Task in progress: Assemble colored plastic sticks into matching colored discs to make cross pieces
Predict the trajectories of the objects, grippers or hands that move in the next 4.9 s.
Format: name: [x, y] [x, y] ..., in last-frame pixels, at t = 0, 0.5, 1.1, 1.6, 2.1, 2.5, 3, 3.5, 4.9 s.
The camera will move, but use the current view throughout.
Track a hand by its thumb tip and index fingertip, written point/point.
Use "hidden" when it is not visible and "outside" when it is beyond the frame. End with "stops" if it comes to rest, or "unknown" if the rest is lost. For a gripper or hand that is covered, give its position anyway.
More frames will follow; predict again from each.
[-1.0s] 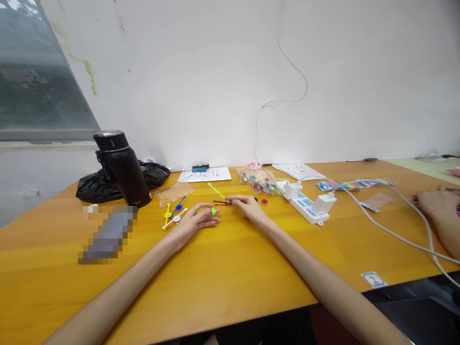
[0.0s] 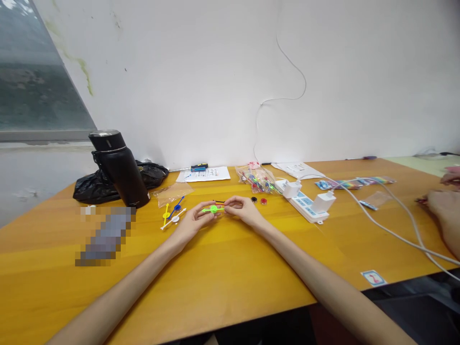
green plastic stick: [213, 209] [207, 207] [206, 207] [206, 202] [207, 204] [207, 206] [206, 203] [166, 192] [158, 216]
green plastic disc: [213, 209] [209, 207] [207, 206] [208, 201] [208, 203] [209, 204] [207, 202] [166, 193] [158, 216]
left hand: [216, 214]/[216, 203] [212, 208]/[211, 202] [211, 207]/[211, 202] [207, 203]/[208, 193] [206, 203]/[210, 198] [207, 204]/[210, 199] [205, 203]/[207, 198] [170, 194]/[170, 192] [218, 231]/[214, 240]
right hand: [223, 209]/[225, 206] [219, 217]/[218, 215] [214, 221]/[215, 224] [215, 223]/[214, 224] [215, 221]/[214, 224] [216, 222]/[214, 223] [217, 221]/[214, 224] [218, 223]/[214, 224] [242, 203]/[237, 202]

